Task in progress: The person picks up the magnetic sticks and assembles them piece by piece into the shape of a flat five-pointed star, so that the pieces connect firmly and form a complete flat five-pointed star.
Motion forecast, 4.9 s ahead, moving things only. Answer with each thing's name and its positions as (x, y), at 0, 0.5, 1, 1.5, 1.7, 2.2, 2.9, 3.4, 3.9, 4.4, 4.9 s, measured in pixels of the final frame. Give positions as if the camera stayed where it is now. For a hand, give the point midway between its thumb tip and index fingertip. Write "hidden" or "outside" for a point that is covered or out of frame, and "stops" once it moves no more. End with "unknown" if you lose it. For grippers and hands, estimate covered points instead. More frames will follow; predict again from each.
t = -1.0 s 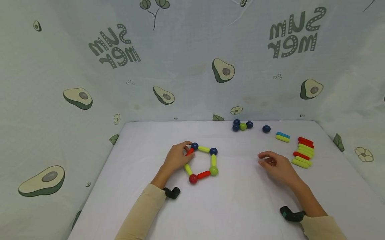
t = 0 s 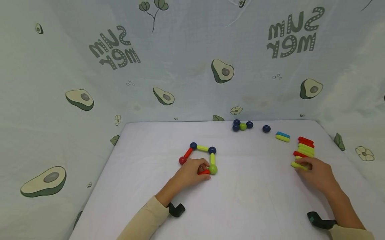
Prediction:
yellow-green magnetic stick: (300, 166) (279, 166) (248, 163) (229, 166) (225, 167) (222, 169) stops
dark blue magnetic ball: (266, 129) (266, 129) (266, 129) (266, 129) (266, 129) (266, 129) (266, 129) (263, 133) (262, 138) (258, 137) (258, 137)
yellow-green magnetic stick: (282, 139) (282, 139) (282, 139) (282, 139) (282, 139) (282, 139) (282, 139) (282, 139) (282, 139) (279, 140) (264, 142)
right hand: (307, 168) (283, 168) (253, 164) (233, 168) (229, 168) (236, 159) (271, 131) (272, 133) (272, 136) (287, 140) (268, 141)

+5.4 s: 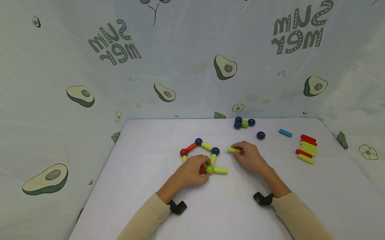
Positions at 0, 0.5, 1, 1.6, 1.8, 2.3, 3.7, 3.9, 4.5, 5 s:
dark blue magnetic ball: (260, 135) (260, 135) (261, 135) (259, 140) (253, 143) (237, 151) (233, 160) (233, 160) (233, 161) (231, 169)
yellow-green magnetic stick: (234, 150) (226, 151) (226, 151) (226, 151) (226, 151) (226, 151) (224, 154) (224, 155) (224, 155) (225, 160)
left hand: (217, 172) (220, 172) (221, 171) (221, 171) (221, 171) (221, 171) (231, 167) (230, 167) (228, 163) (225, 166)
right hand: (241, 151) (235, 150) (265, 136) (265, 140) (259, 145) (245, 152) (241, 162) (241, 162) (243, 158) (275, 148)

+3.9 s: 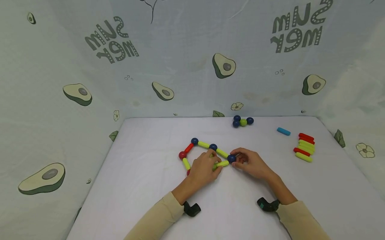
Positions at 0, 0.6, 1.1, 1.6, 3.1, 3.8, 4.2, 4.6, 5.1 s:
magnetic pentagon frame of sticks and balls: (199, 158) (198, 158) (200, 155) (199, 151) (203, 152) stops
yellow-green magnetic stick: (222, 164) (222, 164) (219, 168) (203, 171) (201, 175) stops
dark blue magnetic ball: (232, 159) (231, 160) (230, 168) (212, 178) (205, 183) stops
yellow-green magnetic stick: (223, 153) (222, 154) (223, 159) (214, 168) (211, 173) stops
yellow-green magnetic stick: (304, 157) (304, 157) (304, 157) (303, 156) (252, 159) (228, 164) stops
left hand: (229, 166) (227, 161) (223, 165) (209, 165) (217, 165) stops
right hand: (239, 161) (242, 156) (274, 147) (307, 158) (259, 160) (234, 166) (244, 159) (281, 152) (312, 157)

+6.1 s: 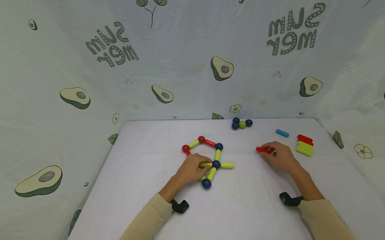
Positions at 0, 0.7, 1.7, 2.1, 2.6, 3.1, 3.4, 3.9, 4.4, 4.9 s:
red magnetic stick: (263, 150) (233, 149) (227, 148) (227, 148) (227, 148) (227, 148) (227, 148) (227, 148) (227, 150) (227, 152)
dark blue magnetic ball: (235, 126) (235, 126) (235, 126) (237, 130) (241, 142) (238, 149) (237, 150) (237, 151) (237, 153) (236, 156)
left hand: (219, 166) (219, 166) (218, 167) (218, 167) (219, 167) (219, 167) (219, 166) (233, 166) stops
right hand: (270, 152) (238, 150) (243, 127) (245, 131) (247, 142) (246, 150) (244, 151) (245, 152) (245, 153) (243, 157)

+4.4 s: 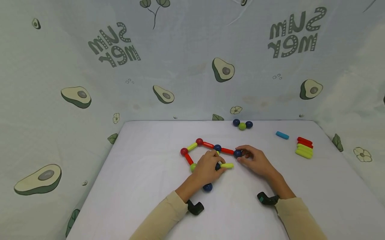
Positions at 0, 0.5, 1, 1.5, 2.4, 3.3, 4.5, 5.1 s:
dark blue magnetic ball: (208, 187) (208, 187) (208, 187) (197, 184) (178, 162) stops
yellow-green magnetic stick: (227, 166) (227, 161) (227, 162) (223, 168) (207, 177) stops
red magnetic stick: (227, 151) (227, 153) (227, 153) (228, 160) (216, 174) stops
dark blue magnetic ball: (238, 154) (237, 157) (236, 159) (234, 168) (212, 185) (209, 183) stops
light blue magnetic stick: (282, 135) (282, 135) (282, 135) (282, 135) (278, 143) (245, 157) (229, 164) (229, 164)
left hand: (233, 168) (232, 165) (230, 160) (225, 164) (219, 167) stops
right hand: (245, 155) (243, 158) (248, 153) (280, 137) (283, 143) (250, 158) (243, 162) (308, 155)

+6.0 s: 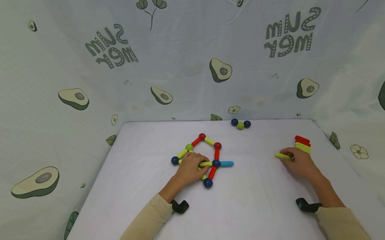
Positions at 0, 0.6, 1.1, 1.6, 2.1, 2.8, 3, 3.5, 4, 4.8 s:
yellow-green magnetic stick: (283, 156) (244, 149) (229, 149) (227, 149) stops
lime green magnetic ball: (240, 126) (240, 126) (240, 126) (240, 126) (240, 126) (245, 138) (245, 144) (238, 152) (236, 152) (235, 157)
left hand: (217, 165) (217, 164) (217, 164) (216, 165) (216, 165) (217, 164) (217, 165) (217, 165) (223, 162) (232, 164)
right hand: (289, 158) (251, 150) (235, 150) (241, 138) (247, 127) (252, 140) (252, 144) (245, 153) (243, 153) (243, 157)

